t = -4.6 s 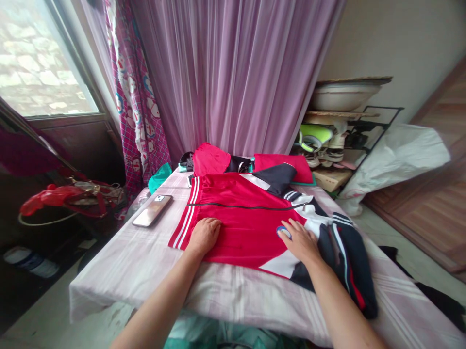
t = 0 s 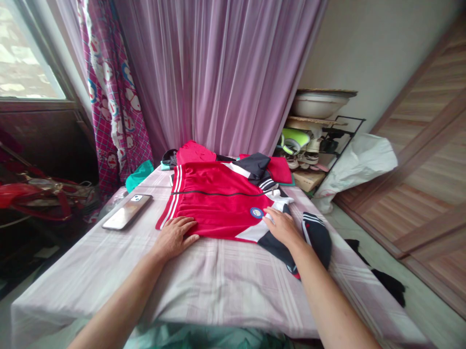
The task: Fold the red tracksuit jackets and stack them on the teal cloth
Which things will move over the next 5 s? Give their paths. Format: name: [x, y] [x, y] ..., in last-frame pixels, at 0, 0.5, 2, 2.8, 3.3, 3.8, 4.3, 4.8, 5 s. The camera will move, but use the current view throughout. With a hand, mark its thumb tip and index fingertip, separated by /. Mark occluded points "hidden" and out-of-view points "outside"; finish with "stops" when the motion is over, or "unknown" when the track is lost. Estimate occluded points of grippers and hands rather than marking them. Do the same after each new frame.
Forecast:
left hand: [200, 236]/[198, 224] [195, 228]/[193, 231] [178, 214]/[178, 209] [173, 216]/[176, 210] [171, 213]/[170, 208] [178, 203]/[174, 205] [176, 206]/[172, 211] [170, 201]/[166, 206] [168, 201]/[164, 207]
right hand: [264, 217]/[261, 210] [265, 210]/[268, 205] [268, 215]/[271, 210] [279, 201]/[281, 202] [290, 203]/[294, 205] [279, 195]/[285, 196] [282, 195]/[286, 198] [286, 193]/[289, 197] [286, 195]/[289, 197]

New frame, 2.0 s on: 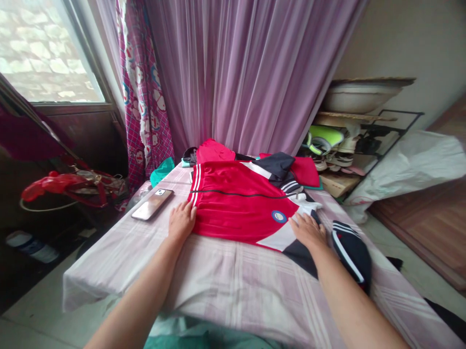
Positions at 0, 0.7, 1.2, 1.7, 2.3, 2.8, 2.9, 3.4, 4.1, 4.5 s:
left hand: [197, 209]/[197, 204] [193, 211]/[195, 204] [191, 207]/[190, 203] [197, 199]/[192, 200] [195, 201]/[191, 205] [189, 195]/[186, 200] [187, 196]/[184, 201] [195, 202]/[191, 193] [200, 204]/[198, 199] [202, 177]/[201, 174]
right hand: [290, 218]/[294, 213] [303, 204]/[306, 205] [317, 207]/[321, 210] [304, 198]/[310, 199] [307, 197]/[312, 202] [313, 196]/[315, 200] [312, 197]/[315, 201] [311, 202]/[326, 202] [327, 217]/[323, 219] [292, 181]/[301, 175]

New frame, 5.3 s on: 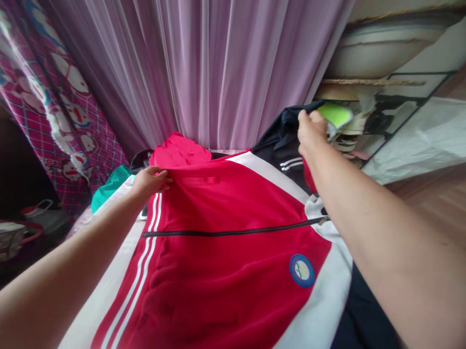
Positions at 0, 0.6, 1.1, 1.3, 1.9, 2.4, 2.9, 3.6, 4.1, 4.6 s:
red tracksuit jacket with navy sleeves: [237, 242] [239, 243] [241, 255] [243, 263] [250, 281] [242, 267] [244, 236] [242, 253] [240, 248] [242, 248]
left hand: [169, 172]/[169, 173] [175, 266]/[182, 240] [168, 298]/[174, 285] outside/[163, 331] outside [145, 316]/[159, 288] unknown
right hand: [297, 107]/[288, 110] [300, 236]/[293, 218] [291, 325]/[283, 320] [296, 346]/[285, 331] outside [268, 279]/[257, 253] [307, 254]/[302, 237] [355, 264]/[351, 248] stops

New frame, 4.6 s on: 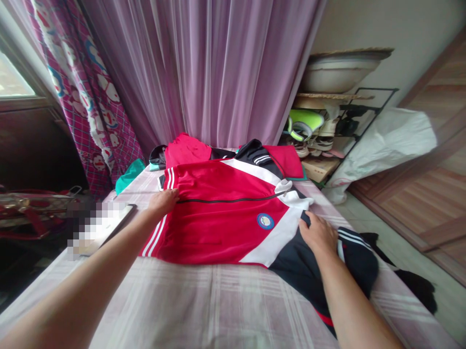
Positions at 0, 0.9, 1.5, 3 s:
left hand: [178, 197]/[177, 198] [196, 226]/[195, 211] [203, 235]/[201, 214] [162, 223]/[162, 215]
right hand: [303, 218]/[306, 213] [301, 206]/[306, 210] [274, 206]/[271, 197] [259, 231]/[259, 217]

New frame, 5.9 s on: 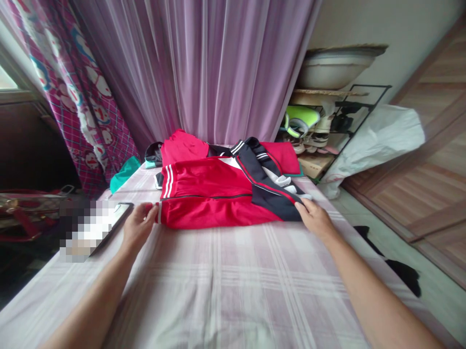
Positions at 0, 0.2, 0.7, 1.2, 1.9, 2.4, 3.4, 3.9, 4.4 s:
red tracksuit jacket with navy sleeves: [232, 195] [233, 200] [235, 219] [236, 220] [233, 214] [236, 213] [239, 204] [230, 214] [229, 218]
left hand: [158, 205]/[155, 207] [152, 205]/[151, 205] [158, 223]/[155, 218] [156, 225]/[151, 231] [213, 194]/[214, 186] [241, 178]/[242, 180] [248, 245]/[252, 228] [213, 239]/[216, 221] [147, 236]/[143, 241]
right hand: [295, 204]/[291, 204] [303, 203]/[299, 202] [297, 222]/[302, 226] [304, 225]/[296, 220] [298, 214]/[298, 209] [300, 214]/[297, 211] [322, 209]/[312, 209] [326, 218]/[321, 217] [305, 222]/[308, 217]

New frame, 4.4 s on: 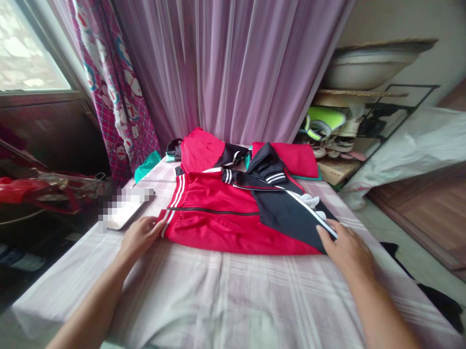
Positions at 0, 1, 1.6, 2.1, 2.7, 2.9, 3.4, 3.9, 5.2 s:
left hand: [165, 220]/[161, 225] [163, 221]/[163, 214] [169, 216]/[167, 221] [211, 235]/[210, 219] [210, 236]/[209, 219] [210, 236]/[209, 219] [211, 236]/[210, 220] [210, 236]/[209, 220] [211, 240]/[213, 236]
right hand: [319, 225]/[322, 220] [330, 230]/[329, 224] [273, 217]/[273, 213] [253, 239]/[251, 221] [300, 234]/[296, 219] [267, 237]/[264, 220] [281, 234]/[280, 222] [289, 234]/[282, 226] [247, 218]/[249, 222]

